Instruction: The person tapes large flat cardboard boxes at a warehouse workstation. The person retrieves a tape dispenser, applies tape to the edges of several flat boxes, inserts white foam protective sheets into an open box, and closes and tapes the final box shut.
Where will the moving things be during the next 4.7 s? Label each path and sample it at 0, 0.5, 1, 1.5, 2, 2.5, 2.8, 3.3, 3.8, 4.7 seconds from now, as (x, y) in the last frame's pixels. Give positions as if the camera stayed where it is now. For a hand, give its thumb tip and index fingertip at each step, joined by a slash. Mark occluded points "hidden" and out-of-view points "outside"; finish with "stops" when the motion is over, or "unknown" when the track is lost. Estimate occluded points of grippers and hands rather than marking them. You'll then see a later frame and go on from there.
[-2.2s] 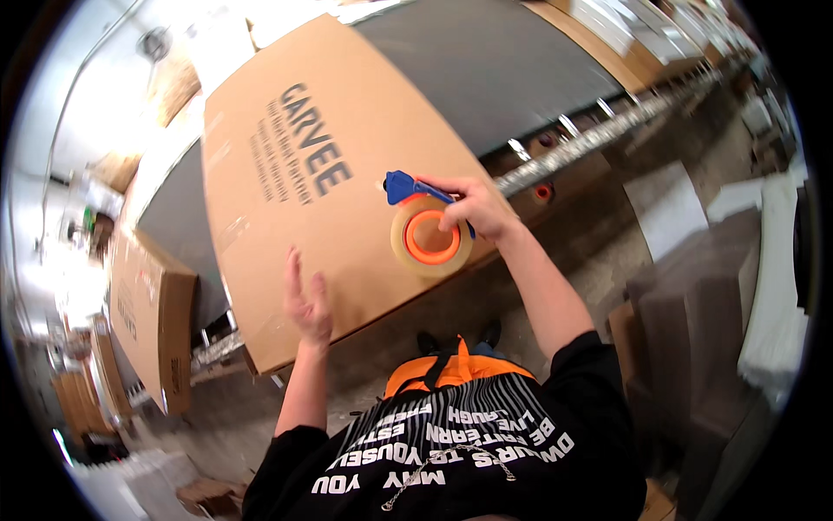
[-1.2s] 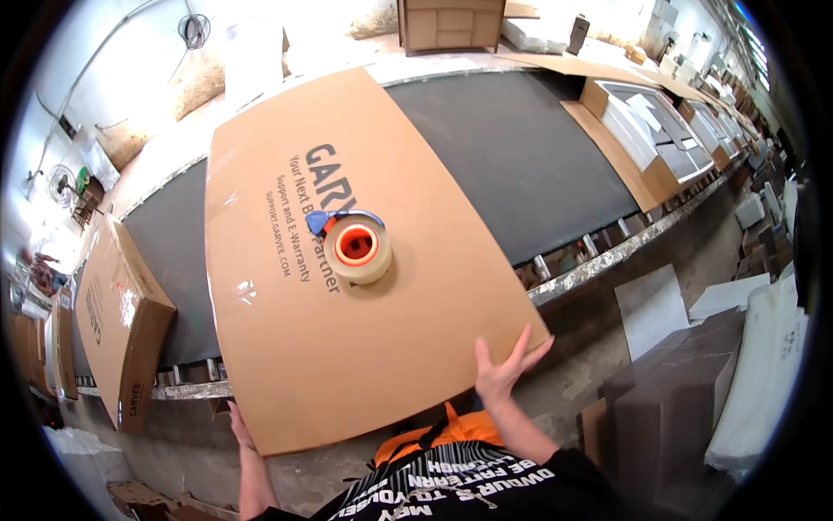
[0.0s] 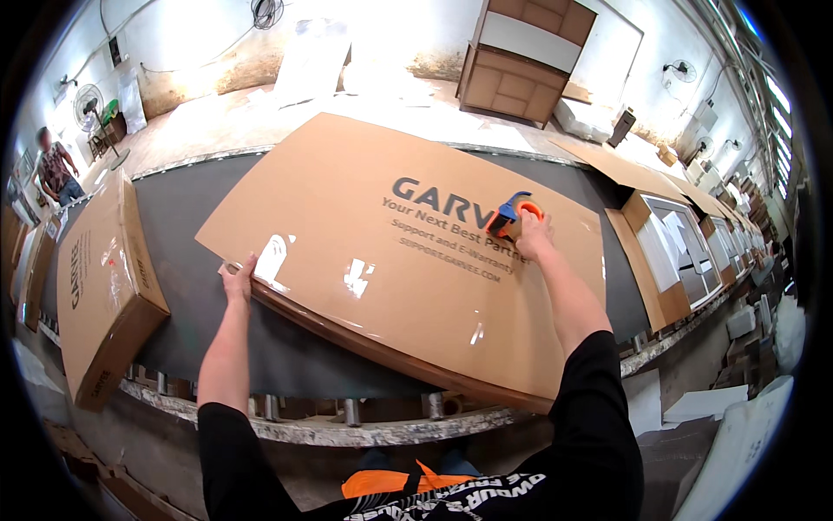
blue and orange tape dispenser: (517, 219) (354, 232) (354, 232) (354, 232) (484, 278) (589, 301) stops
taped GARVEE cardboard box: (416, 254) (398, 263) (430, 267) (424, 276) (404, 296) (418, 294) (438, 291) (500, 360) (490, 334) (484, 327)
left hand: (254, 255)/(235, 256) (236, 254)/(222, 258) (224, 358)/(233, 349) (482, 479)/(457, 458) (265, 311)/(240, 285) (270, 206)/(257, 218) (253, 233)/(239, 244) (341, 433)/(317, 438) (454, 451)/(470, 433) (548, 418)/(574, 374)
right hand: (515, 240)/(522, 205) (438, 332)/(434, 306) (575, 326)/(576, 323) (528, 216)/(520, 187) (497, 261)/(482, 245) (429, 431)/(484, 418) (453, 439)/(500, 412) (590, 421)/(608, 386) (545, 380)/(566, 364) (625, 332)/(642, 307)

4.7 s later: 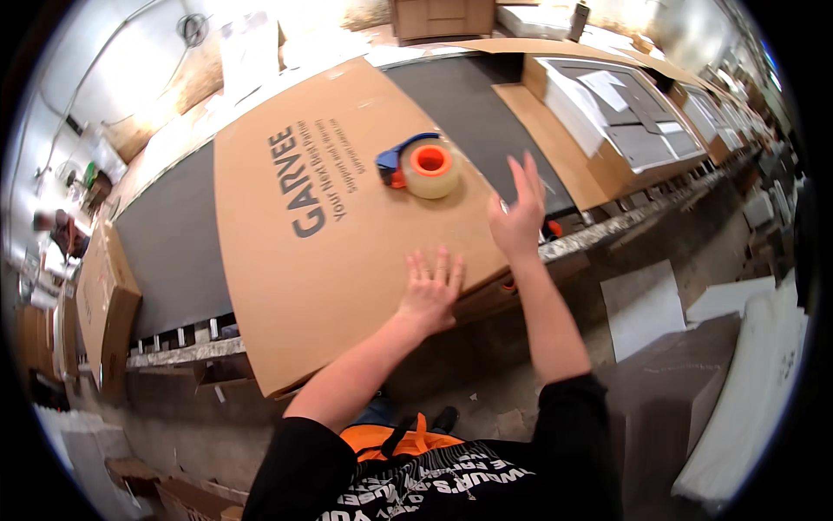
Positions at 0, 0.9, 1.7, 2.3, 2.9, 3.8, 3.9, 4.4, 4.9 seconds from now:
blue and orange tape dispenser: (422, 165) (519, 239) (534, 349) (404, 416) (343, 412) (547, 289) (556, 255) (467, 386) (393, 361)
taped GARVEE cardboard box: (345, 221) (370, 232) (371, 225) (325, 235) (318, 229) (357, 220) (367, 214) (391, 202) (367, 211)
left hand: (448, 314)/(460, 258) (451, 306)/(465, 254) (445, 297)/(461, 249) (320, 374)/(299, 325) (314, 375)/(278, 327) (494, 301)/(474, 240) (492, 284)/(479, 236) (491, 275)/(488, 228) (456, 297)/(457, 291)
right hand: (499, 196)/(512, 161) (510, 229)/(515, 216) (496, 359)/(501, 348) (406, 420)/(415, 393) (331, 411)/(341, 400) (565, 290)/(548, 258) (573, 254)/(546, 227) (491, 380)/(478, 344) (410, 366)/(424, 334)

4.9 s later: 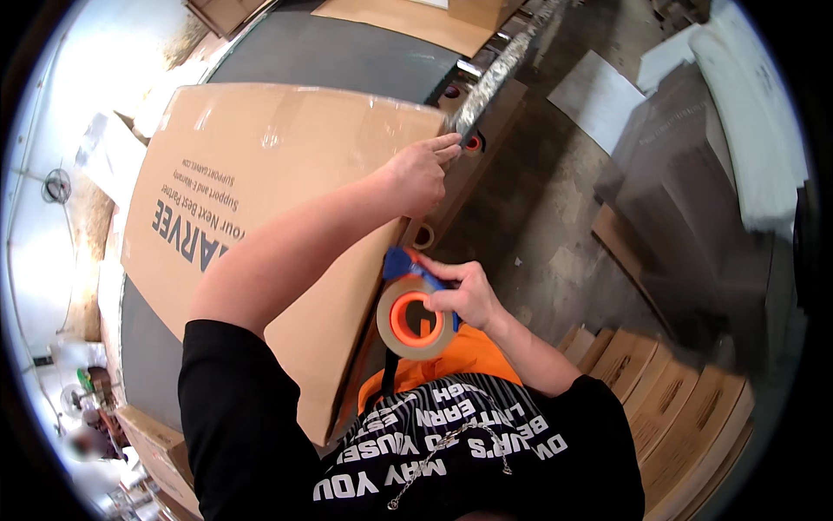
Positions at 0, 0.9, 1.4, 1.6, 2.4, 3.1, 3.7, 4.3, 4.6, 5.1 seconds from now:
blue and orange tape dispenser: (414, 309) (291, 413) (368, 417) (328, 449) (507, 395) (457, 123) (454, 232) (602, 88) (632, 45) outside
taped GARVEE cardboard box: (273, 195) (264, 335) (266, 348) (271, 355) (275, 284) (344, 128) (352, 87) (329, 30) stops
left hand: (421, 202)/(417, 196) (331, 411)/(344, 389) (333, 422)/(331, 386) (333, 431)/(344, 401) (371, 327)/(375, 287) (427, 158)/(397, 97) (420, 158)/(416, 168) (554, 95)/(545, 66) (617, 65)/(623, 55) outside
right hand: (433, 302)/(420, 260) (295, 419)/(289, 399) (377, 407)/(369, 374) (334, 438)/(330, 413) (503, 400)/(513, 374) (453, 123)/(419, 111) (439, 285)/(423, 283) (605, 91)/(602, 92) (635, 52)/(637, 59) outside

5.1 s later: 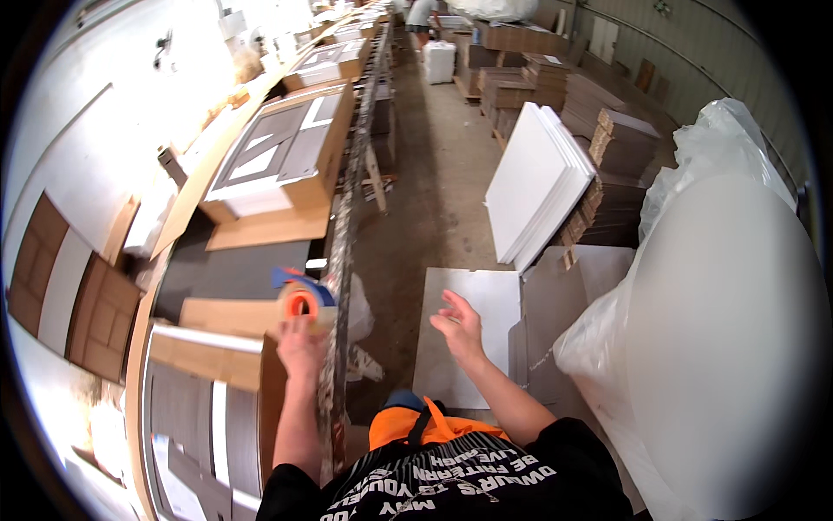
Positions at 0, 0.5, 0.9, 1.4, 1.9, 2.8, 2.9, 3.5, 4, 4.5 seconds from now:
blue and orange tape dispenser: (303, 300) (258, 266) (258, 254) stops
white foam sheet: hidden hidden hidden hidden hidden hidden hidden (185, 264) (48, 233) (158, 459)
white foam sheet: (527, 180) (527, 180) (533, 176) (526, 179) (526, 104) (333, 108) (297, 139) (186, 277) hidden hidden
left hand: (320, 336)/(309, 322) (267, 283)/(253, 283) (282, 294)/(258, 291) (356, 244)/(334, 230) (504, 159)/(491, 177) (399, 151)/(357, 150) (405, 179)/(353, 191) (378, 375)/(348, 393) unknown
right hand: (433, 317)/(444, 292) (507, 240)/(512, 237) (555, 182)/(571, 180) (547, 177)/(564, 176) (569, 116)/(575, 116) (496, 79)/(486, 78) (451, 92)/(437, 84) (306, 101)/(286, 106) (94, 83)/(89, 57) (204, 422)/(193, 448)

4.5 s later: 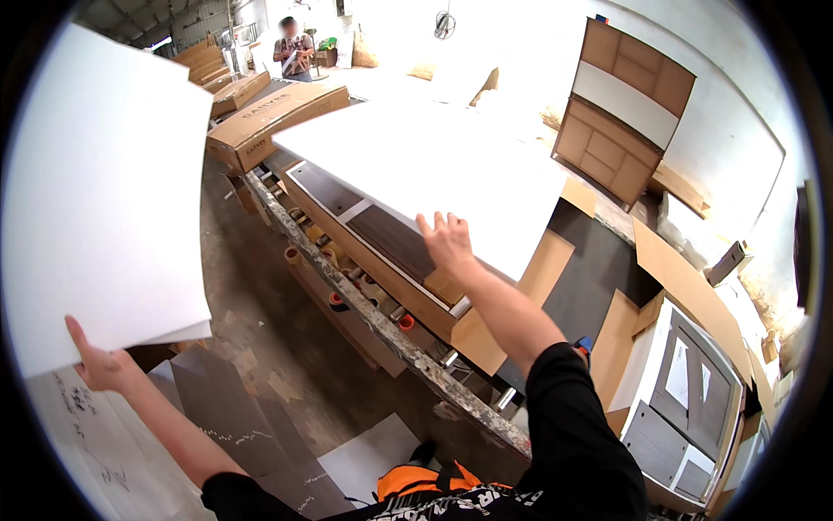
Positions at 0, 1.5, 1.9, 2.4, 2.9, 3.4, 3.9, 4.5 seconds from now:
white foam sheet: (436, 169) hidden hidden (403, 167) stops
white foam sheet: (111, 202) hidden (729, 277) (695, 384) (677, 398) (682, 400) (688, 388) (688, 388)
left hand: (69, 317)/(73, 324) (705, 382)/(707, 373) (705, 372)/(706, 362) (704, 454)/(700, 448) (676, 462)/(670, 459) (682, 466)/(669, 471) unknown

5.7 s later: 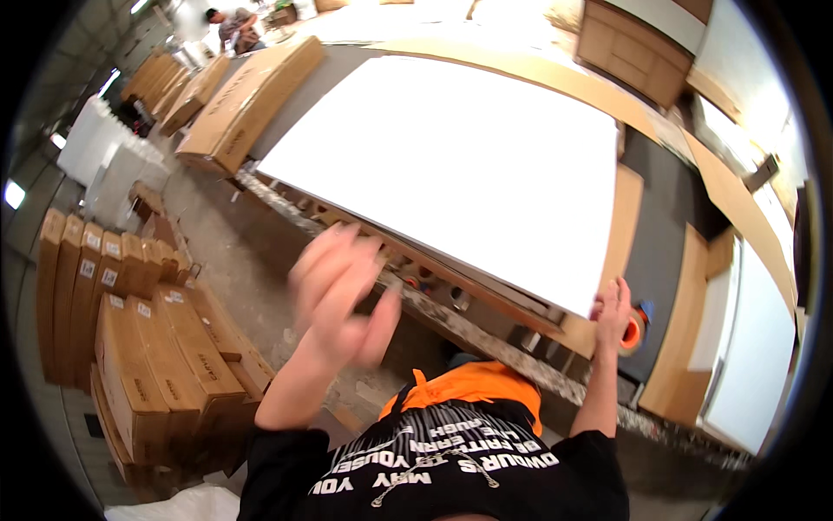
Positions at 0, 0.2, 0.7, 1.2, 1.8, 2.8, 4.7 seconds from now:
cardboard box of furniture panels: (436, 267) (436, 267) (436, 267) (436, 267) (436, 267) (436, 267) (416, 121)
white foam sheet: (456, 169) (443, 167) (403, 139) (426, 146) (459, 153) (413, 132) hidden
left hand: (394, 309)/(375, 280) (397, 220)/(373, 187) (360, 250)/(364, 199) (379, 213)/(385, 182) (362, 201)/(357, 178) (322, 210)/(345, 161) (408, 230)/(422, 211)
right hand: (604, 287)/(613, 281) (592, 281)/(617, 269) (624, 328)/(643, 303) (603, 284)/(608, 275) (556, 275)/(584, 273) (478, 285)/(513, 251) (536, 273)/(562, 249)

